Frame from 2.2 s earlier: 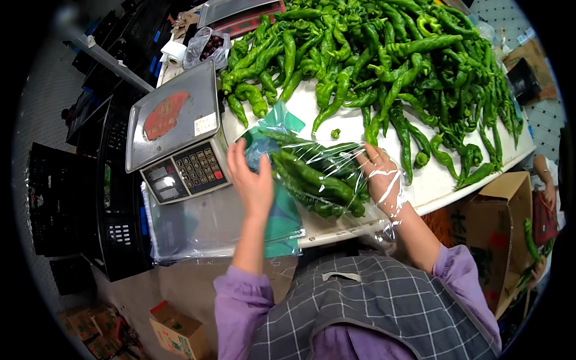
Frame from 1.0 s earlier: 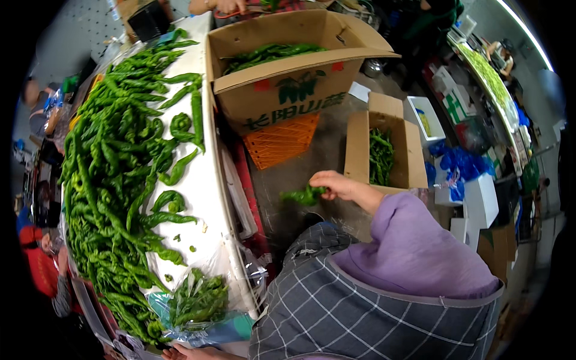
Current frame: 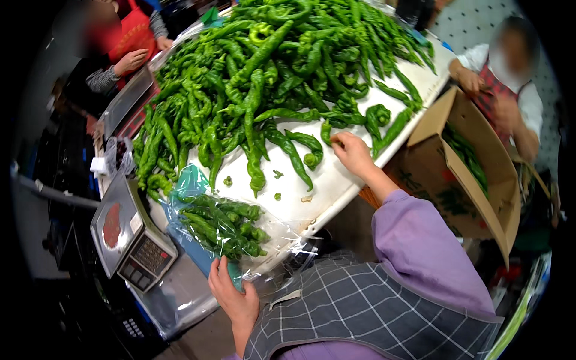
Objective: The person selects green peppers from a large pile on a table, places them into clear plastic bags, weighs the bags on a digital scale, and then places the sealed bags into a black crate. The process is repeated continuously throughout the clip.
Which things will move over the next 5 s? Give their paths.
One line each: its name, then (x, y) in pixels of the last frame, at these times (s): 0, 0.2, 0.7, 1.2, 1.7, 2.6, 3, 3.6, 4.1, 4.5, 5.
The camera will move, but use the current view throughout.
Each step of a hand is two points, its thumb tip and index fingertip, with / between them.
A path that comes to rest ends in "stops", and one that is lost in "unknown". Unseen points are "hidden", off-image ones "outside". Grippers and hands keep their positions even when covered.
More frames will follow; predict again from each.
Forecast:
clear plastic bag with teal print: (225, 225) (225, 225) (220, 227) (221, 226) (215, 224) (221, 218) (222, 222) (136, 241) (115, 235) stops
curled green pepper: (311, 145) (300, 143) (343, 194) (245, 216) (230, 219) (231, 198) (222, 200) hidden hidden hidden hidden
left hand: (244, 283)/(227, 259) (252, 286)/(236, 267) (260, 256)/(256, 250) (273, 253)/(272, 247) (275, 243)/(274, 238) (284, 224)/(282, 223) (295, 220)/(293, 214) (230, 339)/(209, 324) (155, 320)/(140, 315) (157, 304)/(143, 298) (156, 293)/(144, 285)
right hand: (333, 146)/(332, 143) (309, 162)/(302, 156) (376, 203)/(350, 177) (279, 254)/(262, 239) (253, 241)/(235, 223) (251, 202)/(235, 195) (247, 208)/(232, 202) (100, 225)/(95, 205) (103, 226)/(103, 218) (165, 186)/(166, 185) (170, 199)/(168, 193)

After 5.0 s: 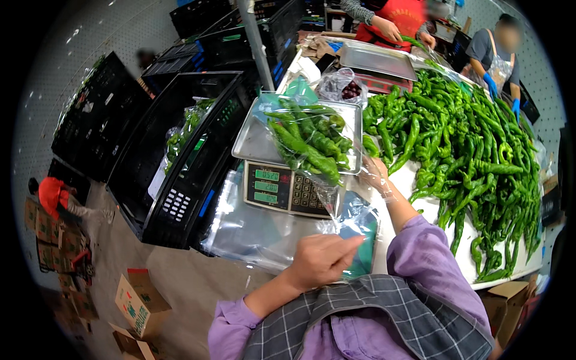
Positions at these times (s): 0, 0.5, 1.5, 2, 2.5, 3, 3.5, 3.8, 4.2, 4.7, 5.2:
clear plastic bag with teal print: (308, 139) (308, 138) (340, 78) (417, 203) (397, 241) (386, 256) (383, 255) (382, 258) (381, 262) (381, 260) (376, 245)
left hand: (347, 246)/(357, 232) (320, 187)/(319, 200) (249, 52)/(259, 78) (383, 56)/(399, 97) (352, 267)/(341, 284) (324, 313)/(322, 288) (320, 318)/(315, 295) (328, 310)/(321, 291) (320, 306)/(321, 299) (319, 304)/(323, 298) (314, 302)/(320, 295)
right hand: (359, 167)/(361, 162) (363, 176)/(368, 185) (447, 50)/(434, 65) (525, 106)/(513, 102) (423, 283)/(415, 292) (394, 319)/(389, 324) (393, 321)/(388, 325) (391, 323)/(386, 327) (321, 333)/(326, 330) (315, 332)/(320, 331) (435, 336)/(429, 340)

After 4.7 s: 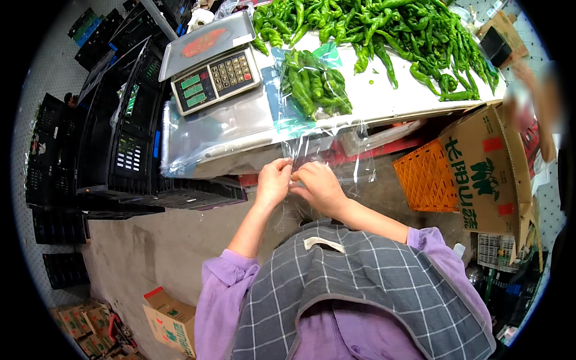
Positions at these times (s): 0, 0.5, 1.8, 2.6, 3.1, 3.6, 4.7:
clear plastic bag with teal print: (315, 92) (309, 89) (313, 90) (266, 29) (217, 56) (77, 88) (134, 151)
left hand: (288, 167)/(290, 163) (281, 167)/(285, 162) (288, 95)/(288, 99) (234, 62)/(234, 55) (181, 73)/(177, 37) (69, 107)/(67, 106) (131, 164)/(133, 168)
right hand: (296, 191)/(299, 185) (424, 131)/(422, 138) (338, 89)/(338, 95) (313, 39)/(297, 28) (250, 25)/(229, 45) (180, 52)/(171, 79) (200, 84)/(197, 92)

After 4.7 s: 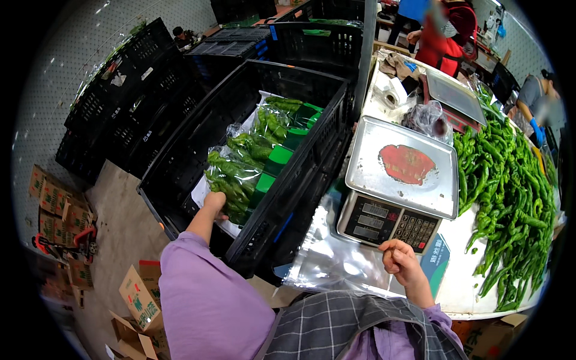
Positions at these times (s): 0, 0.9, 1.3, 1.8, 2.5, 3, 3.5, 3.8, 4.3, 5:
clear plastic bag with teal print: (236, 184) (234, 191) (230, 183) (227, 184) (240, 199) (240, 199) hidden hidden hidden hidden
clear plastic bag with teal print: hidden hidden hidden (367, 262) (417, 254) (481, 257) (476, 254) (476, 261) (466, 295) (476, 253)
left hand: (225, 199)/(224, 199) (249, 190)/(244, 165) (262, 192)/(262, 172) (266, 201)/(265, 192) (351, 244)/(352, 247) (448, 266)/(451, 259) (442, 296)/(440, 288) (426, 315)/(438, 302) (434, 311)/(440, 299) (440, 316)/(443, 310)
right hand: (397, 253)/(383, 248) (448, 326)/(451, 322) (457, 318)/(464, 312) (378, 279)/(384, 266) (484, 246)/(487, 245) (503, 272)/(512, 263) (460, 302)/(461, 296) (455, 307)/(456, 304) (424, 347)/(432, 339) (435, 311)/(436, 303)

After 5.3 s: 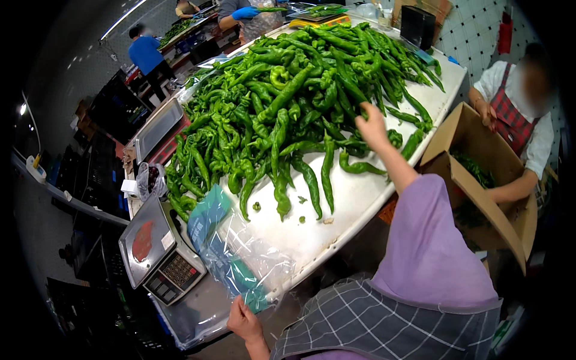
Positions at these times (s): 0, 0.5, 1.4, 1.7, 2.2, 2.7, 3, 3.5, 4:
clear plastic bag with teal print: (236, 247) (241, 245) (248, 265) (237, 259) (244, 259) (251, 255) (245, 253) (237, 253) (250, 251)
long green pepper: (355, 94) (322, 137) (264, 277) (245, 263) (251, 263) stops
tapered dark green pepper: (311, 184) (311, 184) (311, 184) (311, 184) (300, 202) (287, 207) (325, 294) (246, 256) (266, 255)
left hand: (240, 302)/(239, 298) (252, 286)/(250, 282) (301, 305)/(296, 296) (285, 301)/(280, 292) (271, 299)/(268, 292) (277, 299)/(273, 291) (272, 294)/(269, 284) (276, 294)/(272, 283) (266, 293)/(263, 284)
right hand: (351, 123)/(353, 110) (366, 170)/(357, 156) (285, 280)/(282, 269) (274, 280)/(264, 262) (306, 213)/(299, 206) (319, 211)/(316, 206) (352, 271)/(349, 273) (252, 270)/(250, 251) (332, 182)/(323, 176)

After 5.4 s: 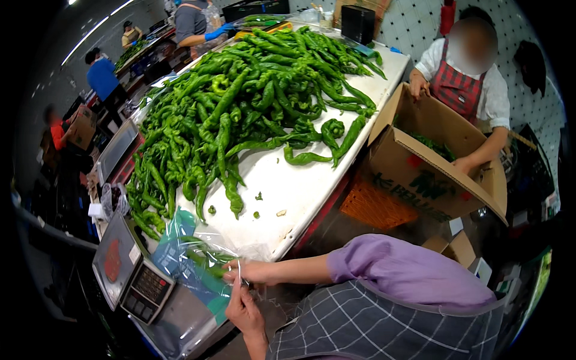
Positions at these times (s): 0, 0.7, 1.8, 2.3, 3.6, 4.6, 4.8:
clear plastic bag with teal print: (203, 256) (212, 258) (207, 268) (199, 260) (209, 254) (207, 263) (205, 264)
slender green pepper: (212, 261) (203, 244) hidden hidden hidden hidden hidden
curved light green pepper: (256, 145) (250, 146) (263, 276) (211, 264) hidden hidden hidden
long straight green pepper: (225, 101) (225, 101) (225, 101) (225, 101) (236, 88) (281, 264) (229, 260)
left hand: (244, 289)/(239, 276) (242, 293)/(239, 286) (256, 290)/(249, 279) (241, 290)/(237, 278) (240, 290)/(237, 281) (241, 278)/(236, 268) (252, 281)/(244, 269)
right hand: (225, 274)/(224, 266) (273, 156)/(267, 149) (280, 278)/(265, 268) (232, 288)/(216, 269) (214, 126)/(217, 108) (322, 265)/(312, 268) (262, 273)/(239, 257)

